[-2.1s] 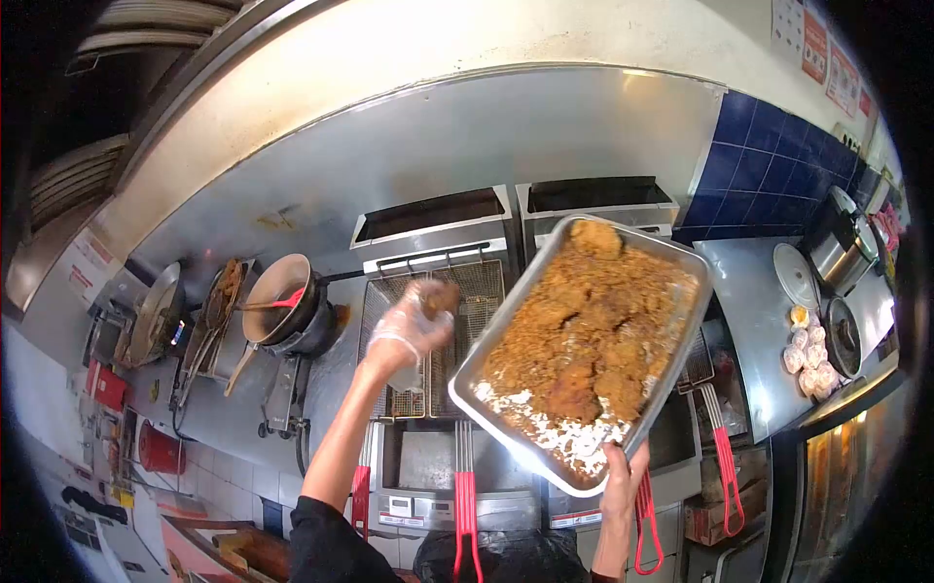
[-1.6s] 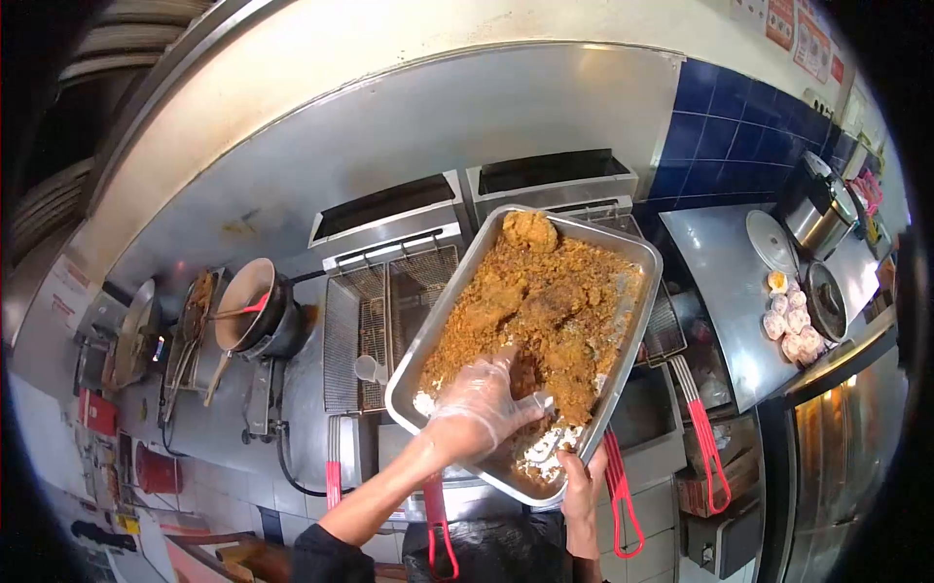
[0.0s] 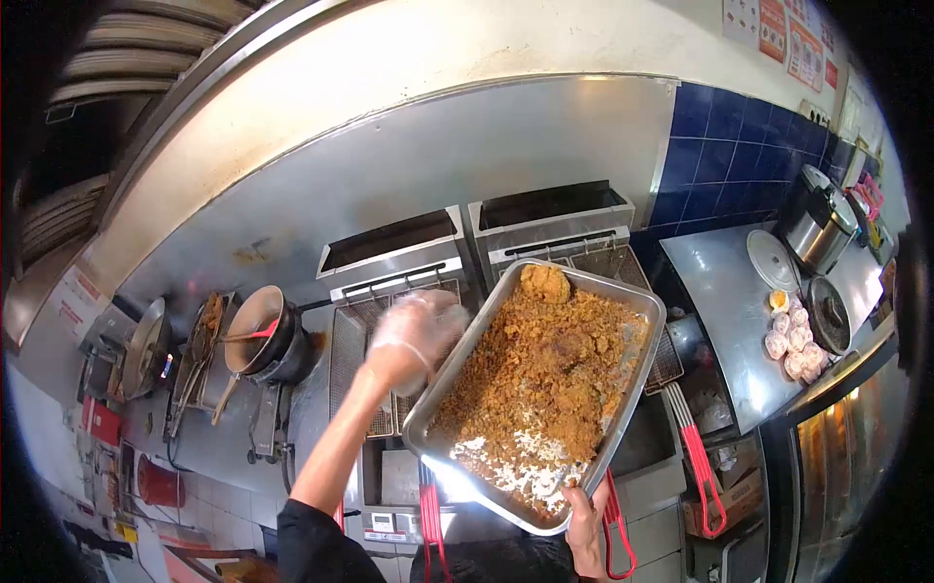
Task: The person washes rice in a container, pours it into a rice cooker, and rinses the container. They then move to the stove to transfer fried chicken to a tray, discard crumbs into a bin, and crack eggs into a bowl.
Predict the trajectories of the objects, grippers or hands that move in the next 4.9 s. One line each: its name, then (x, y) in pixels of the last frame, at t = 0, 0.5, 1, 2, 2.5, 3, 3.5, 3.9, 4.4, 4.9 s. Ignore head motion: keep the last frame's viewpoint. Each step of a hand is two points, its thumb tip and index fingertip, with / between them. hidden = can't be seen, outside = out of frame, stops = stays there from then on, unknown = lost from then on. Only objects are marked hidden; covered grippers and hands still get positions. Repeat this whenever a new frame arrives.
rectangular metal tray: (537, 391) (531, 395) (531, 397) (534, 397) (528, 398) (521, 408) (537, 430) (536, 503) (507, 557) (600, 522)
round fried chicken piece: (544, 284) (544, 284) (544, 284) (537, 282) (458, 242) (415, 322) hidden hidden hidden hidden
dark fried chicken piece: (563, 353) (509, 321) hidden hidden hidden hidden hidden hidden hidden hidden
left hand: (462, 318)/(446, 297) (489, 333)/(494, 306) (579, 403)/(574, 368) (519, 285)/(527, 256) (463, 256)/(451, 238) (384, 332)/(384, 317) (479, 544)/(458, 555) outside outside outside
right hand: (571, 482)/(580, 464) (573, 489)/(580, 457) (575, 487)/(581, 458) (581, 502)/(590, 465) (578, 515)/(591, 473) (589, 517)/(602, 485) (631, 473)/(626, 443) (631, 431)/(622, 396) (630, 483)/(625, 460) (698, 474)/(696, 466)

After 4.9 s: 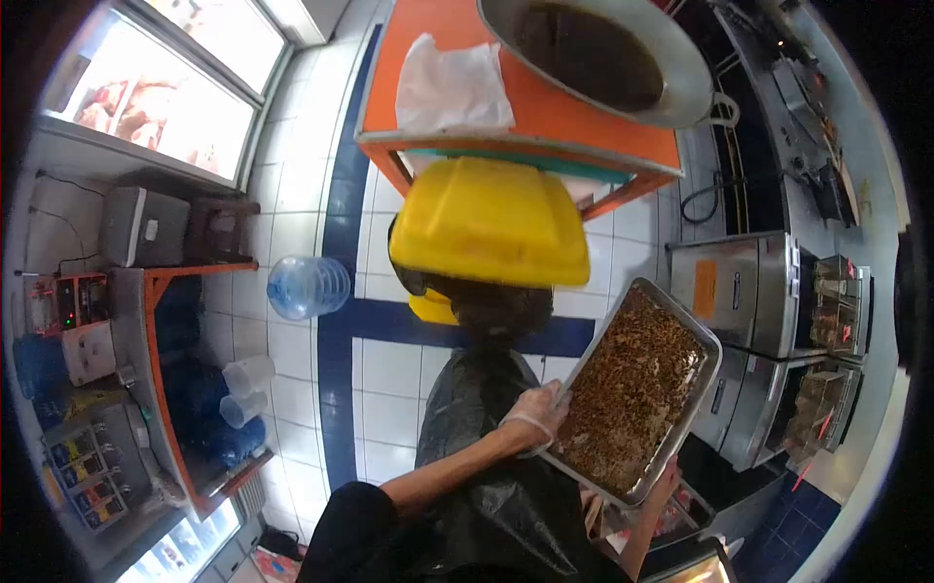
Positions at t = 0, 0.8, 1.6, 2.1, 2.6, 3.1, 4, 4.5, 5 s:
rectangular metal tray: (630, 391) (507, 341) (507, 347) (505, 348) (504, 351) (502, 342) (578, 376) (684, 398) (666, 391)
left hand: (566, 396)/(556, 392) (446, 326)/(441, 341) (444, 351)/(444, 354) (445, 349)/(444, 354) (446, 354)/(446, 350) (451, 339)/(449, 335) (515, 395)/(513, 389) (599, 405)/(599, 393) (589, 371)/(580, 367)
right hand: (676, 454)/(663, 453) (570, 326)/(571, 351) (557, 315)/(559, 312) (555, 309)/(562, 309) (559, 324)/(561, 343) (556, 306)/(559, 309) (634, 376)/(641, 403) (684, 472)/(675, 487) (671, 444)/(667, 445)

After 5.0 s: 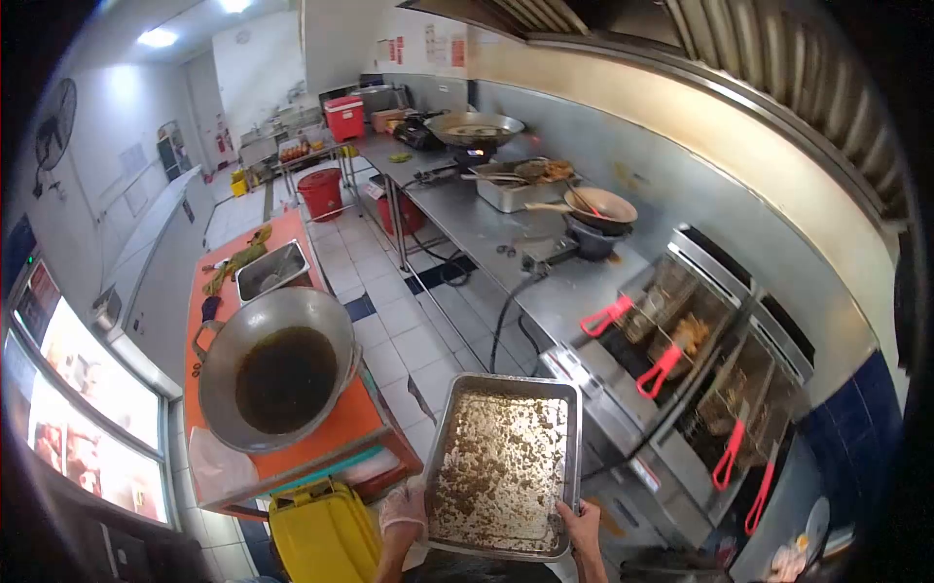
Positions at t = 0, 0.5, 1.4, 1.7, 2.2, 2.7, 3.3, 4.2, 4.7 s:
rectangular metal tray: (505, 463) (486, 504) (497, 232) (499, 228) (497, 224) (493, 236) (507, 235) (522, 251) (509, 272)
small wire-handled sieve: (531, 169) (531, 169) (531, 169) (550, 186) (516, 197) (523, 224) stops
large long-handled mesh strainer: (547, 173) (547, 173) (547, 173) (547, 173) (547, 173) (547, 173) (545, 142) (526, 236) (529, 237)
batch of fried chicken pieces: (558, 171) (558, 171) (558, 171) (558, 171) (558, 171) (558, 171) (554, 168) (500, 305) (500, 305)
left hand: (418, 484)/(417, 490) (399, 382)/(410, 372) (517, 187)/(511, 190) (517, 200)/(512, 204) (482, 173)/(478, 175) (504, 200)/(500, 203) (491, 206)/(482, 203) (397, 259)/(401, 256) (399, 255)/(398, 251)
right hand: (558, 500)/(558, 504) (545, 556)/(548, 555) (514, 294)/(511, 301) (500, 291)/(495, 295) (487, 282)/(482, 289) (483, 298)/(480, 302) (499, 290)/(502, 297) (506, 292)/(504, 300) (488, 315)/(492, 320)

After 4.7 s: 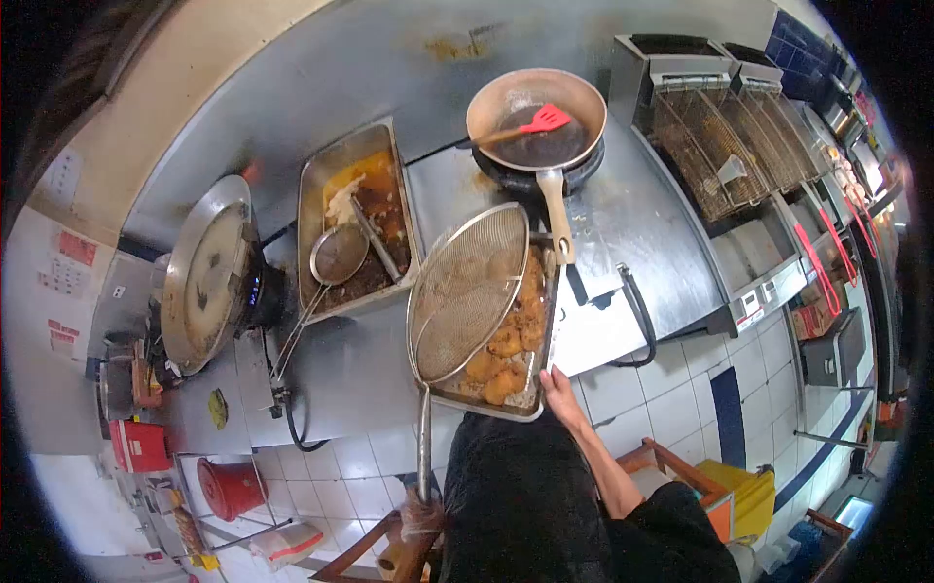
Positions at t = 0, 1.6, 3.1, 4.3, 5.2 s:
rectangular metal tray: (504, 335) (497, 405) hidden hidden hidden
left hand: (435, 489)/(422, 487) (370, 375)/(372, 355) outside (284, 554)/(289, 553) unknown
right hand: (539, 368)/(535, 359) (519, 501)/(523, 502) outside (199, 496)/(201, 492) unknown

